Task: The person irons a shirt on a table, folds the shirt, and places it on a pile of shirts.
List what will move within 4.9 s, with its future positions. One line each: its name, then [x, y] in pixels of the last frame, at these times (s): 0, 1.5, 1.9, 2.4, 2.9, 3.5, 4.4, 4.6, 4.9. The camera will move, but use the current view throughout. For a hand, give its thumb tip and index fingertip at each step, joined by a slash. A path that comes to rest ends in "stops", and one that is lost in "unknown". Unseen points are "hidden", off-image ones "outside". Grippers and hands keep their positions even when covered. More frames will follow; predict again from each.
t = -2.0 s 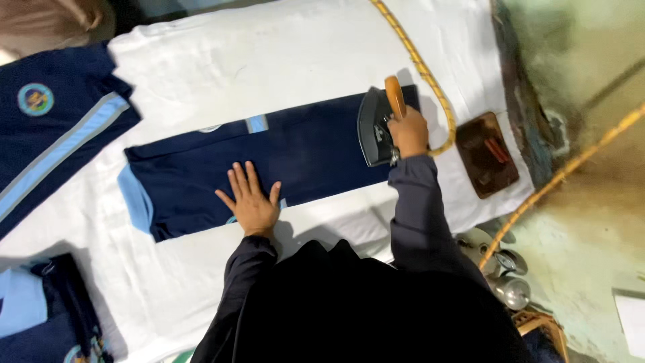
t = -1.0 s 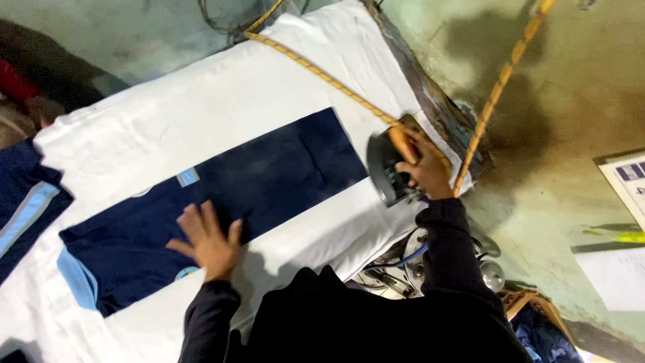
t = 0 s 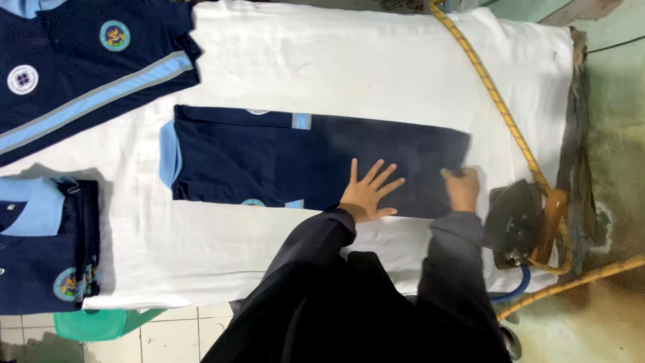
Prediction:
navy polo shirt with light blue collar: [317, 162] [281, 157] [281, 155] [247, 155] [217, 153] [209, 159] [231, 159] [293, 164] [386, 182]
left hand: [395, 212]/[403, 180] [353, 163]/[341, 133] [356, 199]/[355, 162] [302, 185]/[300, 168] [178, 189]/[194, 177] [171, 178]/[143, 172] [176, 198]/[143, 149] [223, 149]/[233, 107] [344, 127]/[358, 119]
right hand: [444, 169]/[464, 168] [374, 171]/[388, 148] [380, 197]/[392, 192] [301, 166]/[306, 157] [232, 181]/[224, 155] [200, 126]/[197, 109] [280, 151]/[270, 121] [339, 195]/[345, 166] [367, 228]/[375, 217]

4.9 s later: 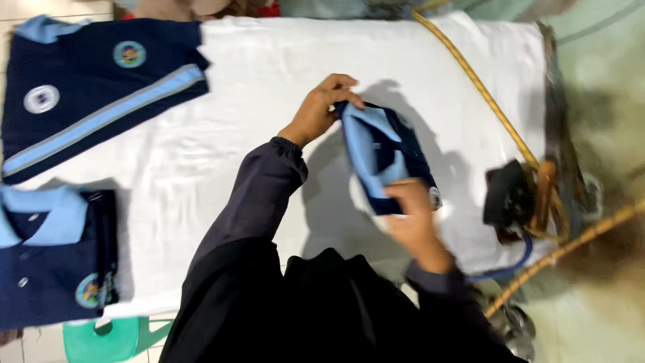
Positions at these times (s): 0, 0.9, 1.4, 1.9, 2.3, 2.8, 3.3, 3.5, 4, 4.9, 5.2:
steam iron with wooden handle: [516, 197] [516, 197] [516, 197] [516, 197] [516, 197] [516, 197] [516, 197] [519, 193] [504, 188] [342, 138] [356, 158]
navy polo shirt with light blue collar: [388, 159] [362, 168] [364, 169] [366, 168] [366, 165] [366, 166] [369, 168] [372, 162] [365, 165] [362, 174] [360, 167]
left hand: [344, 114]/[357, 105] [319, 210]/[308, 207] [323, 206]/[311, 203] [361, 204]/[354, 176] [350, 194]/[346, 162] [354, 153]/[338, 126] [345, 154]/[327, 126] [332, 186]/[312, 158] [325, 190]/[317, 184] [326, 207]/[304, 198] [326, 207]/[302, 195]
right hand: [375, 203]/[381, 191] [399, 169]/[412, 150] [408, 210]/[407, 205] [384, 182]/[377, 167] [364, 183]/[356, 168] [371, 181]/[363, 164] [482, 210]/[497, 197] [532, 191]/[564, 184] [511, 186]/[522, 171] [351, 131]/[349, 121] [374, 158]/[365, 148]

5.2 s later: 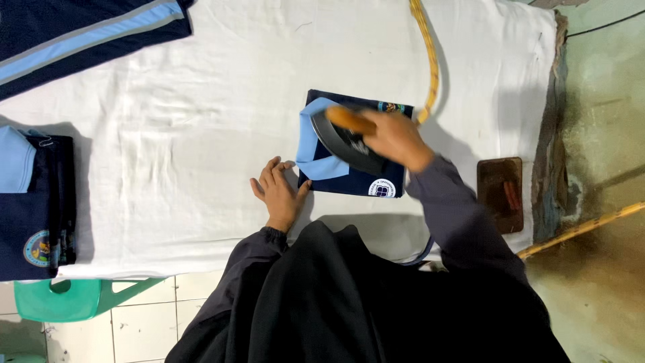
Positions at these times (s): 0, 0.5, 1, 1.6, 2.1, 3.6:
steam iron with wooden handle: [350, 136] [360, 165] [331, 187] [414, 152] [460, 213] hidden
navy polo shirt with light blue collar: [353, 146] [356, 144] [358, 147] [362, 143] [362, 147] [272, 162]
left hand: [312, 184]/[288, 169] [304, 175]/[296, 162] [266, 155]/[269, 138] [332, 154]/[330, 129] [307, 159]/[293, 136] [222, 209]/[195, 182]
right hand: [370, 139]/[361, 126] [372, 171]/[365, 155] [336, 201]/[331, 185] [427, 160]/[432, 150] [460, 215]/[477, 194] [315, 139]/[310, 103]

